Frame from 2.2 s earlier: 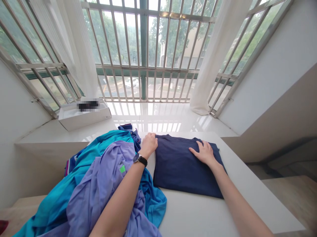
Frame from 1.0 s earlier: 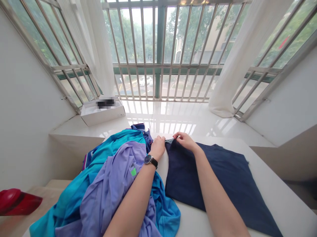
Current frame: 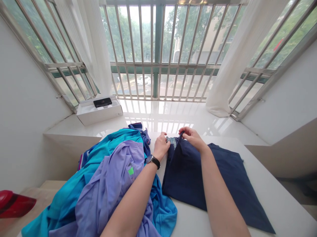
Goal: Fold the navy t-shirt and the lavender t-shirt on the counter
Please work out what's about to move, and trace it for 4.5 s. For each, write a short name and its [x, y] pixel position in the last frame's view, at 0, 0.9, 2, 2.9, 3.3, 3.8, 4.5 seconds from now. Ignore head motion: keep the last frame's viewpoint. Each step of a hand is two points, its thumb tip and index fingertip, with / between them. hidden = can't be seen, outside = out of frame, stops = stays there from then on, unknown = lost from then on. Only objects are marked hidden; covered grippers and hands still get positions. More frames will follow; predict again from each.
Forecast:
left hand: [167, 142]/[167, 135] [172, 142]/[176, 143] [179, 145]/[180, 141] [173, 142]/[173, 143] [169, 136]/[171, 142] [164, 136]/[164, 130] [185, 154]/[178, 140]
right hand: [183, 136]/[179, 132] [177, 136]/[175, 133] [184, 134]/[183, 131] [173, 138]/[173, 137] [175, 135]/[174, 135] [181, 131]/[180, 131] [233, 155]/[233, 154]

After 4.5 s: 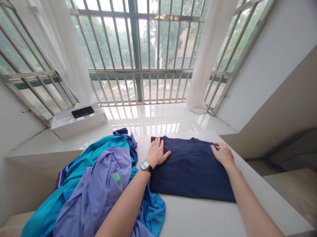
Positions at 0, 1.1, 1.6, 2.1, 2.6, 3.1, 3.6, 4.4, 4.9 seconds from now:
left hand: [171, 151]/[163, 140] [207, 151]/[211, 151] [205, 150]/[208, 150] [206, 150]/[209, 150] [207, 147]/[209, 146] [211, 139]/[210, 139] [207, 139]/[207, 134] [167, 150]/[158, 141] [167, 148]/[160, 139]
right hand: [210, 145]/[210, 144] [215, 144]/[216, 146] [214, 146]/[215, 148] [215, 143]/[218, 145] [208, 145]/[211, 146] [215, 139]/[211, 147] [211, 147]/[212, 144] [196, 150]/[200, 142] [194, 148]/[197, 141]

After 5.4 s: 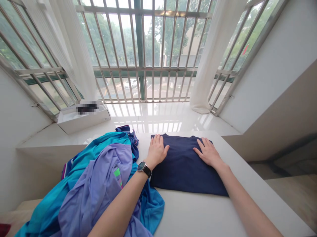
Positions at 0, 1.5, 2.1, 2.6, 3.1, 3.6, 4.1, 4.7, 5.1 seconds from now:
navy t-shirt: [184, 163] [184, 163] [186, 161] [187, 160] [188, 158] [189, 159] [188, 157] [190, 156] [189, 149]
left hand: [168, 145]/[162, 136] [156, 144]/[153, 141] [158, 154]/[154, 158] [160, 150]/[157, 148] [165, 148]/[163, 141] [161, 151]/[161, 141] [158, 146]/[158, 141] [158, 144]/[159, 141] [157, 138]/[157, 135]
right hand: [195, 147]/[198, 140] [210, 148]/[215, 144] [211, 156]/[218, 163] unknown

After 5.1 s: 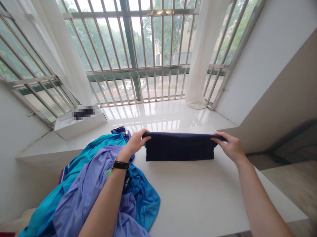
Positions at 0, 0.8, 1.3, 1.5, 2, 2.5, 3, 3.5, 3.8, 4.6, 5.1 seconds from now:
navy t-shirt: [180, 145] [184, 160] [181, 160] [184, 160] [185, 161] [185, 160] stops
left hand: [150, 137]/[150, 135] [152, 176]/[155, 167] [155, 156]/[154, 151] [155, 156]/[153, 150] [155, 158]/[154, 153] [153, 151]/[153, 149] [154, 149]/[154, 147] [154, 149]/[153, 147] [154, 148]/[153, 145] [153, 147]/[152, 146] [153, 148]/[152, 148]
right hand: [212, 137]/[212, 135] [223, 174]/[216, 169] [192, 147]/[193, 149] [197, 148]/[199, 147] [199, 151]/[206, 150] [199, 148]/[207, 151] [204, 150]/[204, 148] [205, 149]/[209, 151] [204, 148]/[207, 149] [206, 148]/[209, 151] [205, 147]/[207, 153]

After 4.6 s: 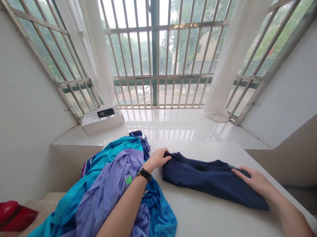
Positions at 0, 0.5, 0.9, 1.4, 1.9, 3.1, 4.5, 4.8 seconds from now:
left hand: [171, 157]/[170, 156] [170, 157]/[169, 157] [172, 158]/[170, 158] [172, 159]/[168, 159] [172, 159]/[167, 159] [171, 157]/[167, 158] [167, 153]/[164, 153] [165, 153]/[164, 151]

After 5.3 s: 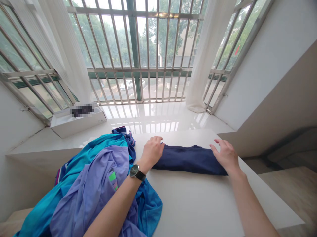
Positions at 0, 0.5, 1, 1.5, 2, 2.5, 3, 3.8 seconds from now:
navy t-shirt: [187, 160] [187, 160] [187, 160] [179, 160] [183, 169] [212, 180] [191, 177] [186, 172]
left hand: [164, 146]/[163, 142] [170, 157]/[167, 146] [169, 157]/[164, 145] [155, 153]/[151, 147] [152, 160]/[152, 155] [149, 150]/[151, 144] [157, 144]/[156, 145] [169, 162]/[166, 148]
right hand: [210, 145]/[212, 142] [188, 157]/[190, 146] [195, 153]/[196, 144] [203, 154]/[206, 150] [210, 164]/[208, 157] unknown

